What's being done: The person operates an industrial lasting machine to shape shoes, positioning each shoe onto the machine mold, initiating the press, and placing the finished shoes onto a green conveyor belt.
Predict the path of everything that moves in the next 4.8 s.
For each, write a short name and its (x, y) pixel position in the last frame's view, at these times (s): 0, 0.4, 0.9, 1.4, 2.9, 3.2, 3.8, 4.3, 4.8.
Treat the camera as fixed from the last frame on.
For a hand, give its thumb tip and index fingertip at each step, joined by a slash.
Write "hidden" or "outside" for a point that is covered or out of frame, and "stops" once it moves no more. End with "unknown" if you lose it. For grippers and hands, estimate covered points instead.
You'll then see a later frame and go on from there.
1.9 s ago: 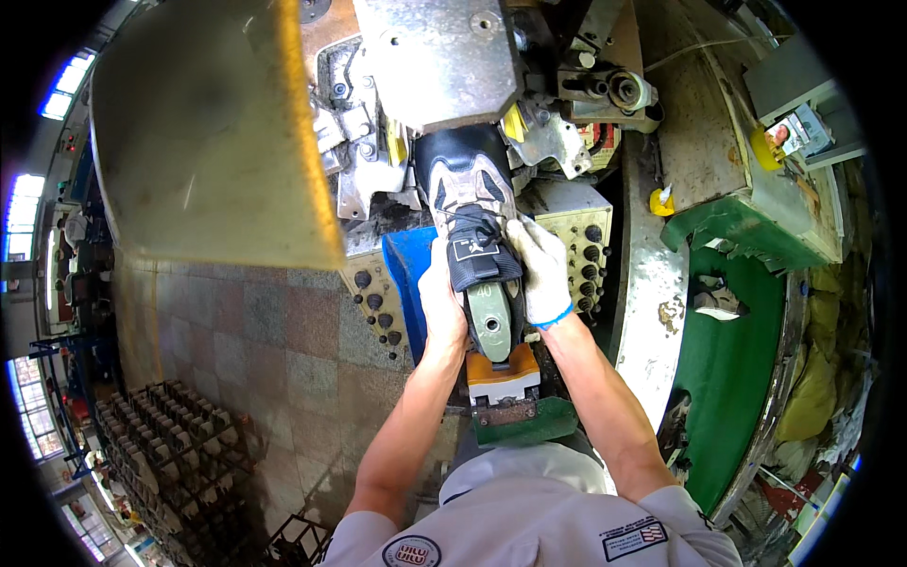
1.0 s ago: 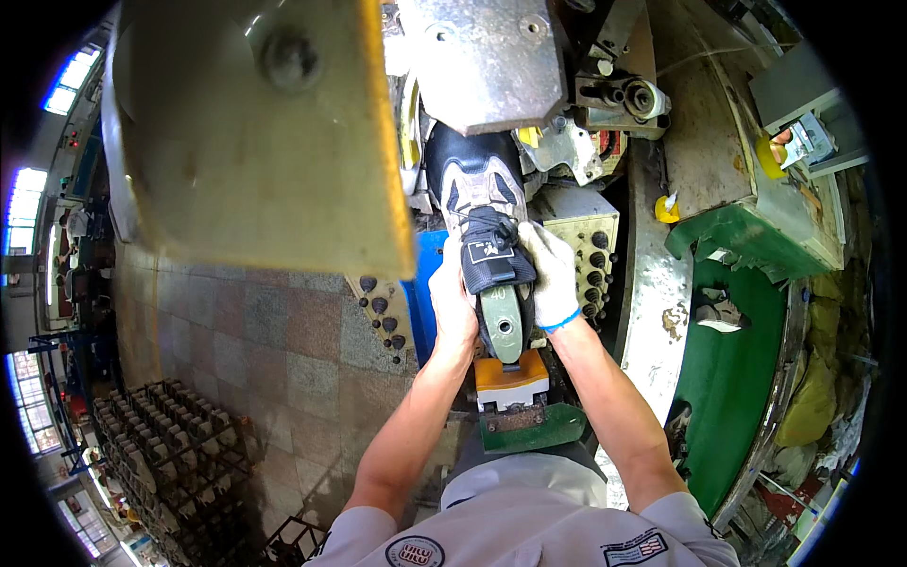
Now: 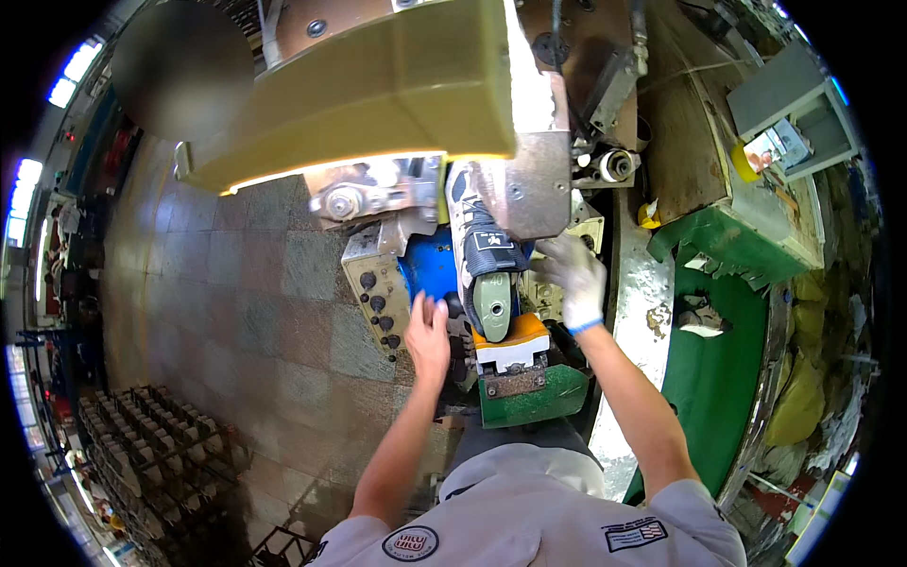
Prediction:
grey and black sneaker on a last: hidden (470, 323) (422, 397) (618, 370) (683, 433) stops
grey and black sneaker on a last: (700, 318) (700, 318) (700, 318) (700, 318) (705, 329) (632, 313) (506, 238) (491, 231) (489, 232)
left hand: (448, 307)/(429, 295) (481, 357)/(446, 337) (413, 458)/(413, 407) (666, 343)/(656, 333) (629, 325)/(619, 316) (592, 275)/(582, 267) (458, 252)/(432, 226) (445, 233)/(480, 239) (448, 230)/(475, 236)
right hand: (577, 245)/(558, 236) (644, 311)/(629, 295) (598, 359)/(557, 332) (712, 352)/(685, 317) (704, 354)/(682, 329) (639, 309)/(616, 306) (538, 232)/(516, 217) (522, 224)/(502, 219) (519, 223)/(500, 224)

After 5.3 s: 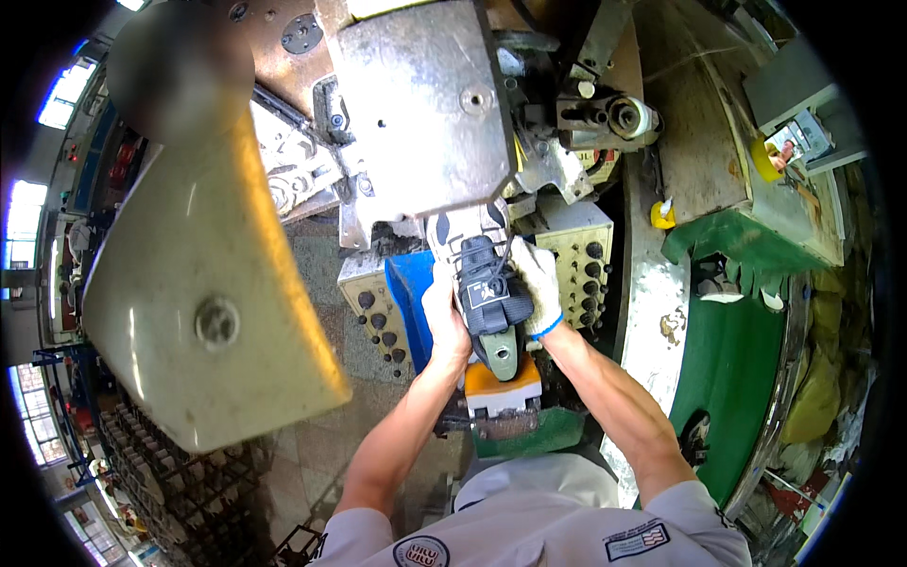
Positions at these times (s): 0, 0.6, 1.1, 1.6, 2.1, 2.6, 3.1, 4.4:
grey and black sneaker on a last: hidden hidden (465, 354) (397, 467) (728, 515) (776, 448) (739, 424) hidden
grey and black sneaker on a last: (719, 288) (719, 288) (719, 288) (719, 288) (719, 288) (719, 288) (719, 288) (553, 318)
left hand: (436, 266)/(469, 258) (475, 369)/(459, 351) (484, 357)/(467, 346) (441, 458)/(388, 441) (661, 361)/(653, 355) (740, 381)/(726, 378) (691, 368)/(677, 365) (511, 298)/(503, 282)
right hand: (514, 239)/(497, 254) (648, 317)/(615, 299) (638, 341)/(628, 324) (527, 464)/(524, 395) (673, 434)/(671, 345) (740, 397)/(732, 361) (722, 375)/(717, 382) (606, 322)/(575, 300)

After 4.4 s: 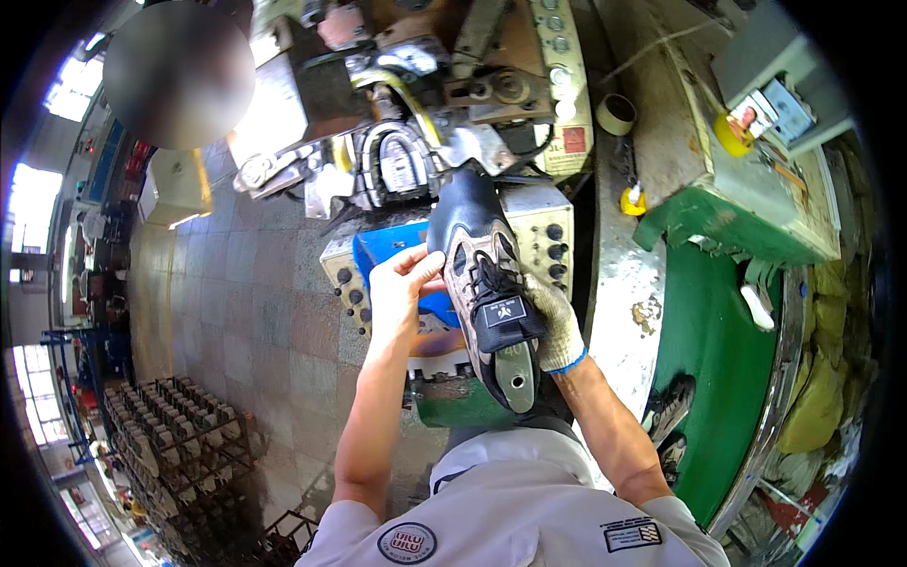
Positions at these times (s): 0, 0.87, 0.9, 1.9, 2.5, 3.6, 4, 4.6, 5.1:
grey and black sneaker on a last: hidden hidden hidden hidden (430, 334) (381, 451) (411, 439) (384, 402) (590, 422)
grey and black sneaker on a last: (485, 281) (414, 232) (413, 232) (422, 234) (413, 247) stops
left hand: (440, 257)/(438, 247) (383, 229)/(411, 231) (383, 229)/(410, 231) (387, 231)/(414, 225) (461, 334)/(434, 345) (416, 380)/(437, 379) (412, 394)/(398, 336) (392, 350)/(417, 312) (604, 331)/(610, 327)
right hand: (528, 279)/(505, 263) (448, 214)/(433, 208) (448, 213)/(432, 207) (462, 204)/(449, 214) (605, 296)/(594, 290) (407, 329)/(380, 313) (468, 285)/(442, 268) (491, 300)/(480, 268) (620, 390)/(616, 313)

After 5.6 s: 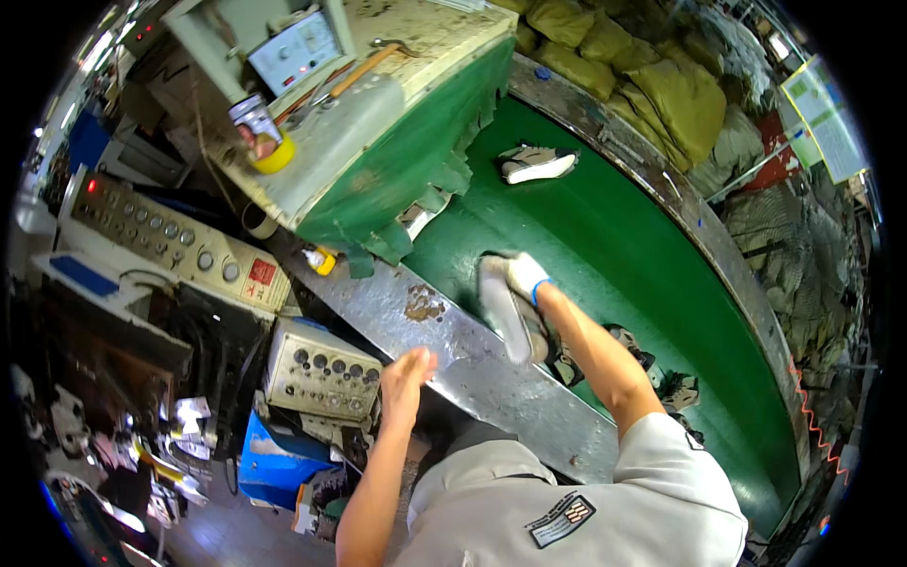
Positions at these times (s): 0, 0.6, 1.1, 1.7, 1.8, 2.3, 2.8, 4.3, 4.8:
grey and black sneaker on a last: (510, 308) (554, 299) stops
grey and black sneaker on a last: (236, 479) (236, 479) (236, 479) hidden hidden hidden hidden (350, 470) (328, 496)
grey and black sneaker on a last: (537, 164) (539, 165) (500, 198) (266, 448) (251, 463) (212, 483) (222, 481) (228, 487) (228, 487)
left hand: (419, 356)/(425, 355) (410, 413)/(413, 415) (398, 398)/(401, 395) (250, 445)/(252, 439) (244, 463)/(242, 456) (227, 488)/(220, 480) (228, 482)/(239, 465) (362, 473)/(365, 476) (343, 512)/(337, 511)
right hand: (484, 265)/(492, 257) (529, 169)/(549, 178) (511, 212)/(497, 209) (286, 414)/(282, 407) (266, 430)/(262, 422) (220, 454)/(221, 445) (223, 448)/(225, 454) (326, 384)/(319, 383) (298, 416)/(293, 411)

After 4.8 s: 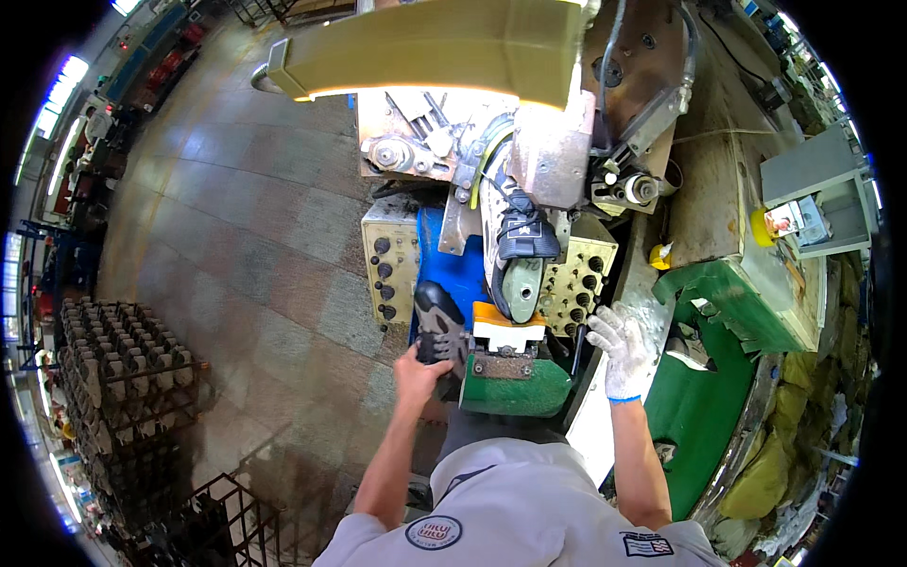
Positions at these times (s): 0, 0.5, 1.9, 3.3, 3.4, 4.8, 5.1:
grey and black sneaker on a last: (441, 329) (593, 369) (657, 437) hidden hidden hidden hidden
grey and black sneaker on a last: (689, 349) (689, 349) (681, 355) (516, 234) (514, 230) (505, 230) (499, 234)
left hand: (449, 362)/(434, 349) (537, 368)/(527, 350) (610, 380)/(600, 376) (469, 205)/(459, 189) (466, 198)/(458, 183) (470, 216)/(500, 224) (463, 211)/(491, 223)
right hand: (634, 325)/(618, 307) (667, 325)/(615, 297) (680, 358)/(675, 369) (561, 230)/(552, 210) (558, 225)/(548, 205) (542, 219)/(527, 213) (537, 215)/(520, 214)

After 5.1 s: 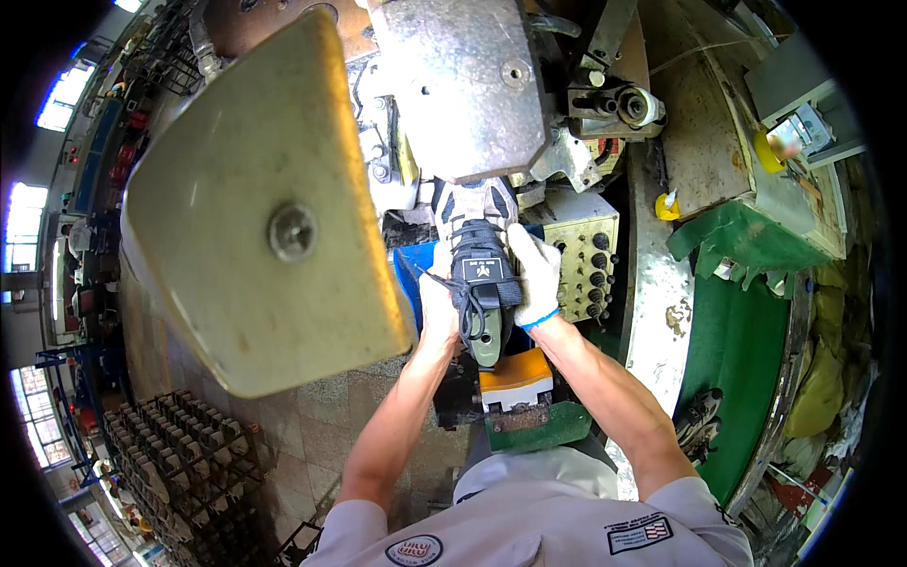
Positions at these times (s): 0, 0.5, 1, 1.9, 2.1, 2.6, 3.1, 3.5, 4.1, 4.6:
grey and black sneaker on a last: hidden hidden hidden hidden hidden hidden (466, 340) (457, 353) (650, 402) (706, 413)
grey and black sneaker on a last: (479, 262) (484, 276) (490, 264) (486, 260) (482, 330) (479, 269) stops
left hand: (433, 248)/(468, 250) (444, 246)/(473, 247) (451, 255)/(480, 257) (439, 255)/(457, 248) (435, 250)/(457, 245) (440, 253)/(463, 250) (491, 360)/(469, 360) (477, 388)/(454, 375) (597, 415)/(586, 375) (735, 386)/(718, 365)
right hand: (515, 228)/(496, 231) (517, 228)/(496, 228) (519, 229)/(504, 220) (512, 235)/(496, 232) (504, 248)/(498, 234) (513, 222)/(494, 224) (671, 333)/(648, 316) (638, 339)/(624, 320) (706, 366)/(659, 336) (755, 396)/(736, 376)

